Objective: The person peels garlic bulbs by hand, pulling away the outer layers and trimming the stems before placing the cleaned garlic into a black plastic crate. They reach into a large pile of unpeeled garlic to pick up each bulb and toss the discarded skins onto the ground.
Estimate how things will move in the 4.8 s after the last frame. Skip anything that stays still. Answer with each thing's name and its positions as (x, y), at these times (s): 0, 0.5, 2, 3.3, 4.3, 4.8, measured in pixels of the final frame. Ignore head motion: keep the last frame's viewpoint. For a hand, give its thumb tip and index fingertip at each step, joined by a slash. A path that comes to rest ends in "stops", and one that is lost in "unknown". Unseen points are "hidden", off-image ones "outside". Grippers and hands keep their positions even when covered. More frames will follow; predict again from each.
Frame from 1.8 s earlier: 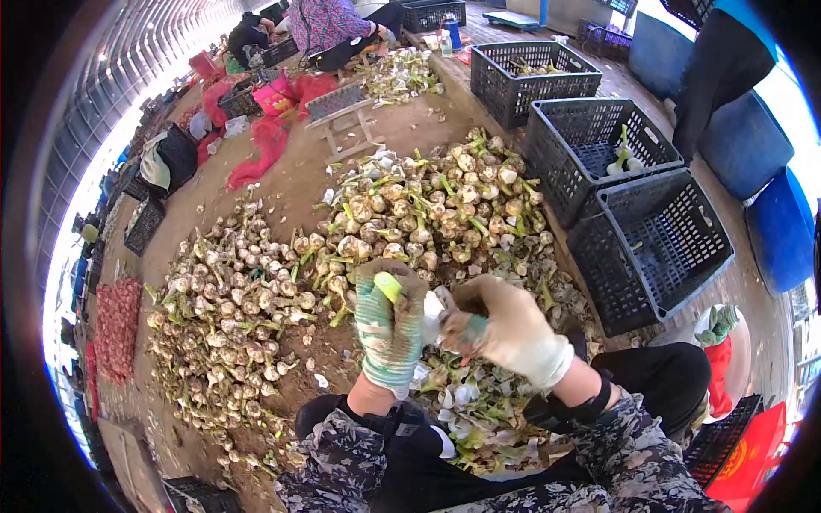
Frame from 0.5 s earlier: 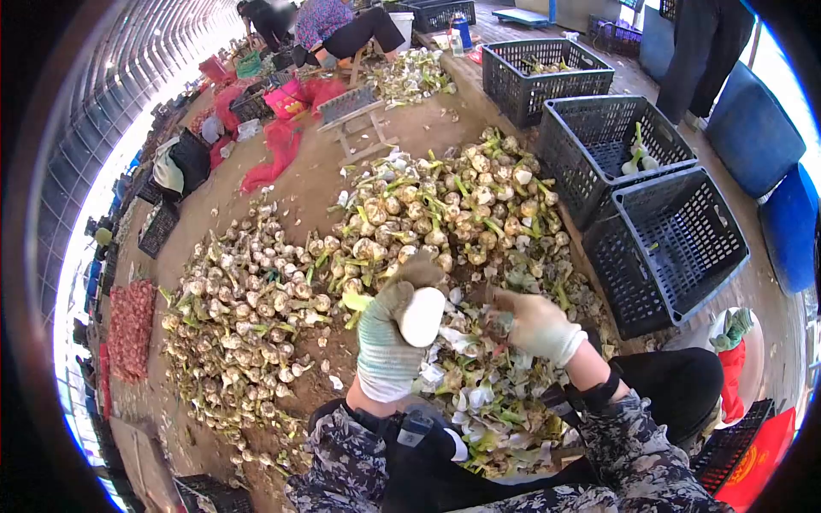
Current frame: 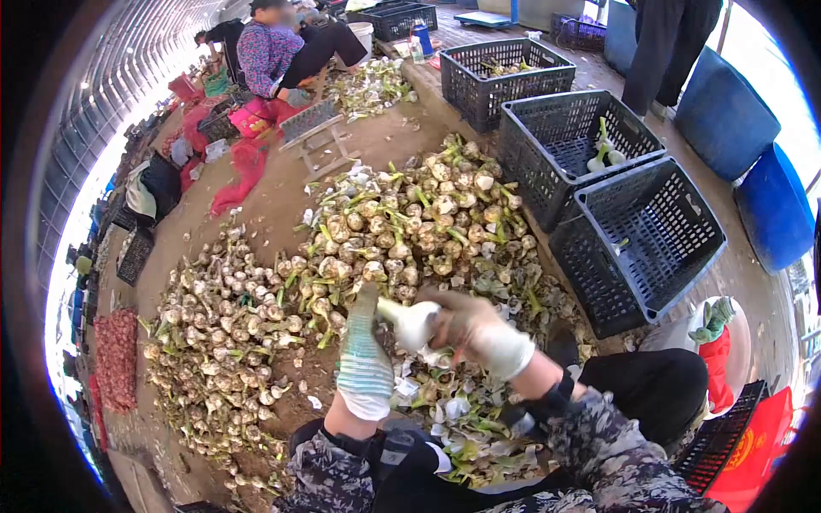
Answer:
garlic bulb with green stem: (414, 324) (580, 163) stops
garlic bulb with green stem: hidden hidden (391, 280) (406, 286) (587, 313) (640, 341)
empty black plastic crate: outside outside outside outside outside (725, 181)
small red-handled knife: (457, 351) hidden (424, 304) (439, 305) (683, 355) (694, 349)
left hand: (359, 294)/(388, 292) (380, 284)/(385, 278) (415, 304)/(381, 256) (437, 314)/(388, 254) (527, 288)/(576, 281) (616, 161)/(594, 163)
right hand: (436, 316)/(425, 298) (453, 226)/(453, 216) (415, 269)/(404, 269) (424, 286)/(423, 266) (680, 308)/(664, 274) (678, 331)/(673, 314)

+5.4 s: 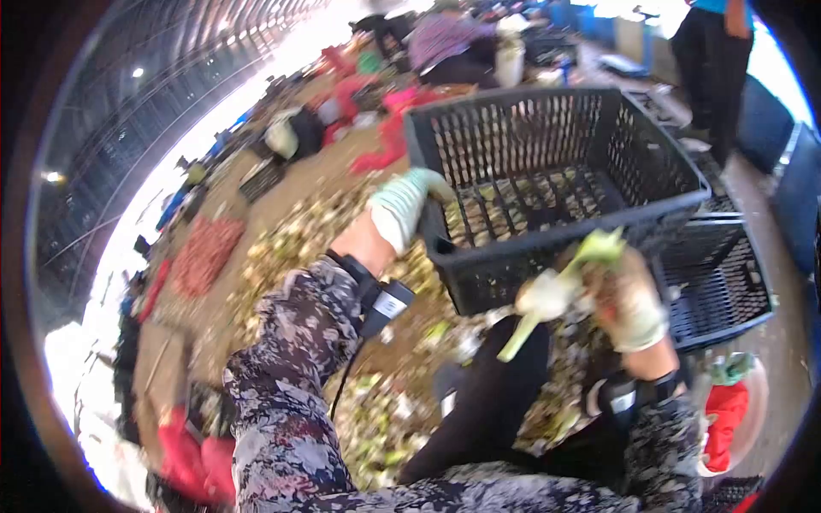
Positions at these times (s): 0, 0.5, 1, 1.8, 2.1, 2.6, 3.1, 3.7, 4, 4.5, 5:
garlic bulb with green stem: (544, 298) (564, 284) (557, 280) (566, 296) (560, 301) (547, 299) (486, 274) (488, 270) (480, 267) (486, 267) (494, 269)
empty black plastic crate: (552, 192) (272, 383) (301, 420) (349, 378) (345, 387) (362, 362) (353, 339) stops
small red-handled knife: (655, 301) (625, 270) (607, 267) (612, 290) (603, 293) (589, 289) (517, 321) (519, 275) (516, 274) (501, 288) (512, 299)
left hand: (441, 192)/(444, 196) (229, 429)/(234, 417) (306, 463)/(312, 456) (336, 416)/(315, 427) (337, 433)/(339, 424) (311, 377)/(301, 366) (474, 252)/(513, 267) (466, 236)/(497, 252) (469, 240)/(489, 243) (491, 244)/(489, 235) (488, 235)/(505, 241)
right hand: (609, 272)/(584, 257) (605, 262)/(600, 240) (602, 243)/(580, 237) (612, 263)/(599, 255) (601, 267)/(585, 263) (582, 274)/(570, 267) (527, 281)/(523, 258) (518, 252)/(515, 245) (510, 249)/(514, 251) (496, 263)/(504, 267) (505, 267)/(509, 266)

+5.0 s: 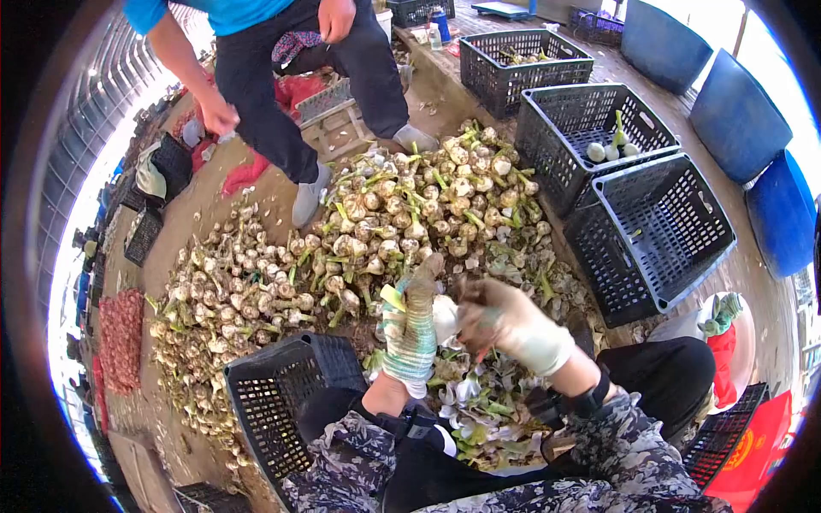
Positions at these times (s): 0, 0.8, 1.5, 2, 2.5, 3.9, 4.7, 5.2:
garlic bulb with green stem: (440, 317) (438, 316) (419, 325) (416, 314) (395, 318) (464, 327) (705, 235) (649, 232)
small red-handled knife: (481, 353) (478, 303) (486, 352) (455, 374) hidden (527, 309) (684, 217) (583, 230)
left hand: (420, 276)/(438, 263) (421, 285)/(424, 267) (387, 275)/(416, 273) (372, 274)/(408, 270) (360, 265)/(398, 259) (396, 277)/(446, 267) (436, 337)/(448, 316) (357, 268)/(369, 267)
right hand: (459, 314)/(457, 301) (489, 278)/(483, 276) (461, 314)/(444, 300) (441, 333)/(427, 322) (501, 318)/(497, 277) (533, 281)/(516, 282) (683, 193)/(667, 199) (661, 218)/(656, 221)

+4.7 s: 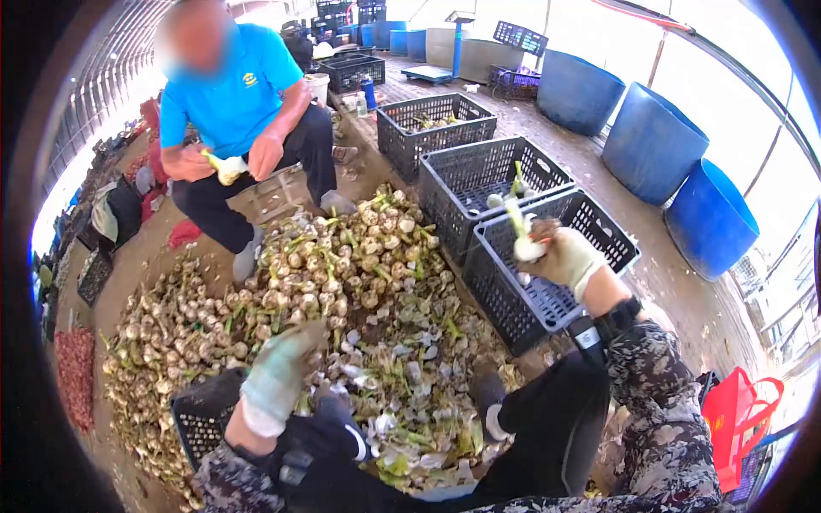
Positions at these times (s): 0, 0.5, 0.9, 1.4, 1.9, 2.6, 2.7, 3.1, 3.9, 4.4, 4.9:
garlic bulb with green stem: (527, 245) (532, 263) hidden hidden hidden (542, 311) stops
garlic bulb with green stem: hidden hidden hidden (322, 305) (300, 273) (310, 254) (313, 252) (331, 282) (336, 301) (345, 296) (348, 296)
small red-handled knife: (544, 240) (455, 267) (400, 283) (352, 297) (347, 300) (343, 299) (345, 298) hidden hidden (398, 323) (387, 325)
left hand: (309, 339)/(323, 329) (272, 307)/(283, 307) (317, 323)/(325, 323) (308, 315)/(323, 317) (318, 287)/(302, 268) (335, 285)/(302, 232) (335, 273)/(309, 236) (339, 308)/(317, 275) (352, 327)/(340, 287) (357, 322)/(349, 289) (358, 316)/(345, 288)
right hand: (537, 219)/(527, 228) (548, 249)/(544, 253) (398, 272)/(379, 255) (342, 289)/(339, 287) (337, 274)/(338, 265) (331, 265)/(332, 240) (337, 271)/(338, 240) (358, 303)/(361, 272) (406, 326)/(403, 306) (378, 302)/(381, 290) (377, 306)/(375, 280)

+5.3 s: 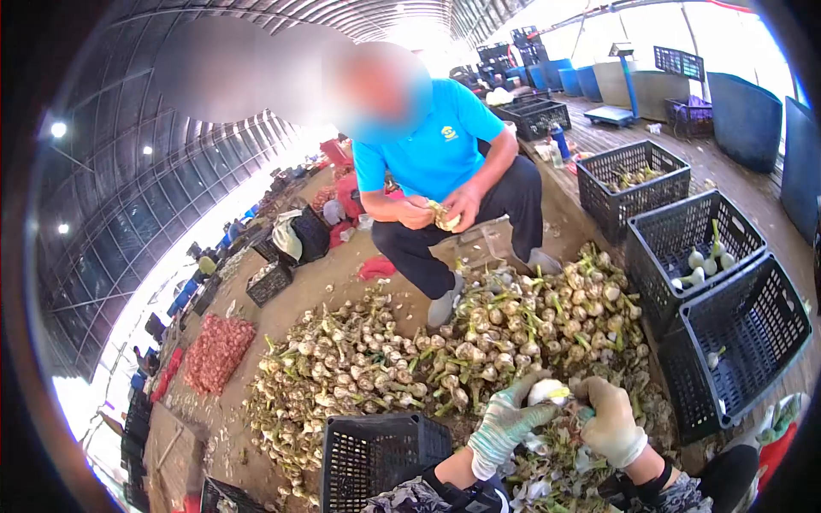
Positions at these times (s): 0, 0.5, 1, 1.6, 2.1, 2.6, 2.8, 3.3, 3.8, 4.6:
garlic bulb with green stem: (548, 394) (544, 400) (542, 408) (548, 404) (530, 404) (530, 407) (642, 362) (739, 322) stops
garlic bulb with yellow-green stem: hidden hidden hidden hidden hidden hidden hidden (635, 373) (594, 372) (556, 386)
small red-handled knife: (582, 418) (572, 419) (590, 438) (589, 434) (587, 445) (571, 459) (662, 405) (630, 405) (603, 404) (573, 418)
left hand: (552, 406)/(548, 376) (539, 406)/(553, 373) (537, 378)/(554, 374) (540, 374)/(555, 363) (539, 368)/(559, 351) (569, 385)/(569, 364) (556, 382)/(554, 370) (548, 393)/(544, 391) (546, 391)/(546, 383) (557, 406)/(549, 364)
right hand: (573, 408)/(577, 392) (571, 400)/(562, 381) (570, 408)/(561, 398) (571, 410)/(576, 401) (582, 427)/(571, 412) (578, 425)/(578, 383) (668, 382)/(657, 366) (621, 386)/(624, 375) (612, 375)/(598, 370) (574, 386)/(572, 382)

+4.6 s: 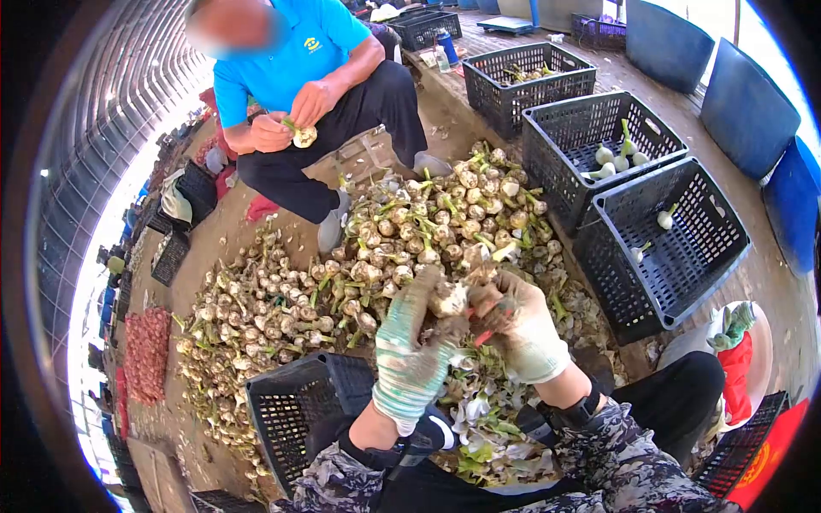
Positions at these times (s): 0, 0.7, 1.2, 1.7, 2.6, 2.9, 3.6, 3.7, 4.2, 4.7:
garlic bulb with yellow-green stem: (449, 298) (455, 301) (469, 308) (454, 321) (460, 324) (474, 331) (467, 323) (465, 323) (474, 326) (467, 318)
small red-handled knife: (482, 336) (492, 346) (540, 333) (529, 333) (514, 334) (527, 335) (523, 336) (506, 355) (478, 331) (506, 362)
left hand: (457, 323)/(434, 271) (439, 302)/(445, 279) (457, 322)/(464, 286) (471, 347)/(456, 291) (468, 352)/(464, 296) (483, 361)/(472, 298) (479, 350)/(451, 286) (479, 348)/(450, 283) (487, 350)/(460, 284) (476, 344)/(451, 283)
right hand: (474, 296)/(472, 290) (473, 307)/(473, 290) (524, 294)/(509, 281) (509, 320)/(506, 311) (506, 325)/(506, 305) (504, 303)/(492, 304) (513, 313)/(494, 305) (504, 314)/(490, 298) (500, 295)/(491, 279) (490, 322)/(485, 307)

